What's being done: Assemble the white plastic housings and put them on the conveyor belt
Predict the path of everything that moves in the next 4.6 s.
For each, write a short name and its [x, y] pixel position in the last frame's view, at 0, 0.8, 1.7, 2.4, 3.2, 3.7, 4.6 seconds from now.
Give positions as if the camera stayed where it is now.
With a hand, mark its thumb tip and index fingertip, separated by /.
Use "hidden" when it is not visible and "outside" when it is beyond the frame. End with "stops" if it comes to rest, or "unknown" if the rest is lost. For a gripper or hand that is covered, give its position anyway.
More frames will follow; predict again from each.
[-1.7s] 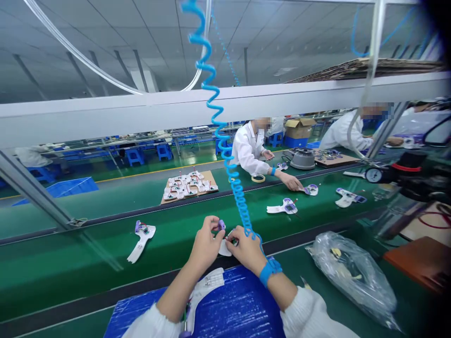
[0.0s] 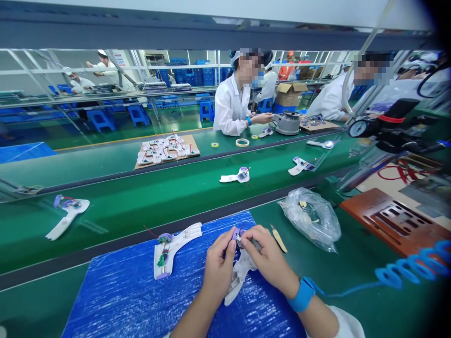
white plastic housing with purple trim: [240, 269] [235, 255] [118, 190] stops
white plastic housing with purple trim: [235, 176] [235, 176] [209, 182] [235, 225] [237, 236] [237, 229] [241, 227]
left hand: [235, 240]/[237, 228] [224, 233]/[227, 218] [217, 186]/[215, 180] [237, 223]/[228, 219] [238, 235]/[236, 221] [237, 231]/[241, 222] [240, 234]/[247, 224]
right hand: [243, 238]/[242, 246] [248, 233]/[243, 232] [252, 221]/[248, 220] [246, 236]/[240, 235] [244, 228]/[244, 238] [244, 233]/[240, 242] [245, 232]/[239, 238]

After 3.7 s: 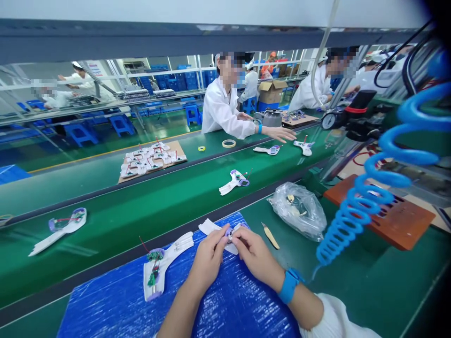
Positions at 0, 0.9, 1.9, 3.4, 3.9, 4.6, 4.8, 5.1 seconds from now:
white plastic housing with purple trim: [223, 236] [225, 233] [43, 240] stops
white plastic housing with purple trim: [234, 181] [234, 181] [203, 190] [221, 241] [221, 241] [219, 237] [218, 240] [169, 213]
left hand: [226, 236]/[231, 226] [230, 239]/[236, 227] [193, 200]/[200, 199] [225, 234]/[226, 223] [224, 236]/[227, 221] [225, 238]/[229, 223] [227, 240]/[230, 224] [170, 188]/[166, 178]
right hand: [233, 238]/[230, 248] [234, 236]/[229, 244] [213, 186]/[207, 186] [229, 234]/[228, 238] [231, 233]/[231, 239] [230, 233]/[231, 241] [229, 234]/[229, 242] [255, 189]/[253, 186]

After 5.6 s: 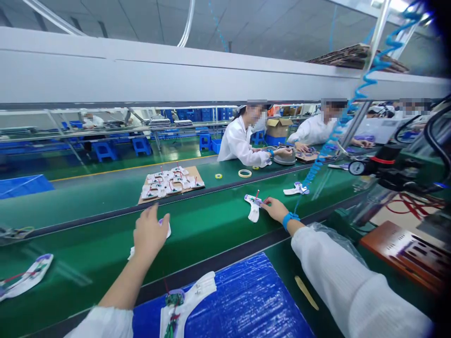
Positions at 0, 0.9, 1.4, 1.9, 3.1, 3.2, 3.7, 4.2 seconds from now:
white plastic housing with purple trim: [151, 239] [54, 264] stops
white plastic housing with purple trim: [254, 207] outside outside outside outside outside [215, 231] [128, 261]
white plastic housing with purple trim: [297, 190] [297, 190] [297, 190] [297, 190] [297, 190] [297, 190] [297, 190] [240, 206]
left hand: [171, 215]/[164, 207] [270, 312]/[271, 286] [249, 285]/[242, 272] [250, 287]/[253, 278] [260, 300]/[263, 280] [261, 301]/[263, 280] [218, 307]/[205, 281] [226, 295]/[222, 273]
right hand: [260, 201]/[264, 203] [273, 290]/[273, 301] [262, 300]/[260, 312] [263, 322]/[260, 334] [267, 296]/[265, 308] [266, 298]/[264, 308] [222, 202]/[221, 205] [247, 195]/[249, 193]

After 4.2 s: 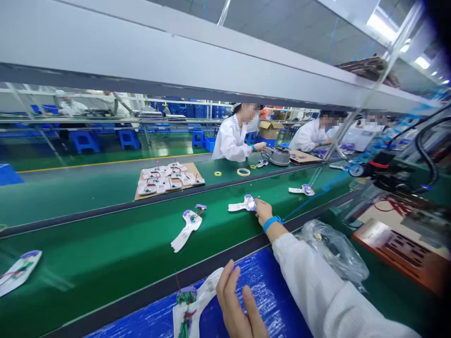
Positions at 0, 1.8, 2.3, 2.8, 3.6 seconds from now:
white plastic housing with purple trim: [244, 204] [273, 312] [274, 289] [276, 293] [276, 294]
left hand: [244, 290]/[238, 269] outside [288, 304]/[289, 285] [294, 317]/[292, 290] [278, 297]/[282, 281]
right hand: [252, 193]/[253, 192] [310, 312]/[301, 317] [293, 282]/[289, 288] [286, 278]/[282, 289] [287, 286]/[284, 293]

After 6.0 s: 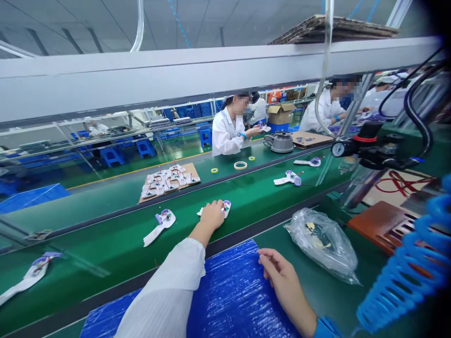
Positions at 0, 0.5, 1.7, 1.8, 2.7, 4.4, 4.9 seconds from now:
white plastic housing with purple trim: [260, 234] [246, 303] [207, 295] [212, 293] [222, 294] [94, 261] [94, 261]
white plastic housing with purple trim: [288, 178] [288, 178] [288, 178] [288, 178] [288, 178] [217, 207] [222, 232]

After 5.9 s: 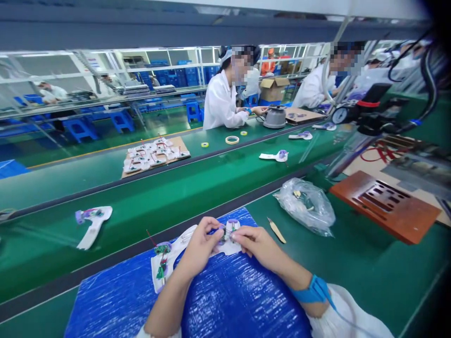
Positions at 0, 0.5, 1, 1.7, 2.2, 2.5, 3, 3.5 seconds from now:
white plastic housing with purple trim: [227, 239] [228, 238] [231, 238] [229, 238] [167, 189] [152, 192] stops
white plastic housing with purple trim: [274, 156] [274, 156] [274, 156] [274, 156] [274, 156] [274, 156] [254, 163] [240, 242]
left hand: [225, 229]/[221, 226] [232, 242]/[231, 224] [231, 235]/[236, 222] [232, 234]/[237, 220] [166, 169]/[166, 166] [185, 171]/[180, 165] [235, 183]/[234, 179] [234, 248]/[233, 223]
right hand: [234, 236]/[231, 242] [235, 235]/[234, 239] [236, 235]/[236, 241] [236, 233]/[238, 240] [254, 213]/[251, 210] [258, 209]/[252, 210] [264, 207]/[256, 205] [242, 237]/[232, 235]

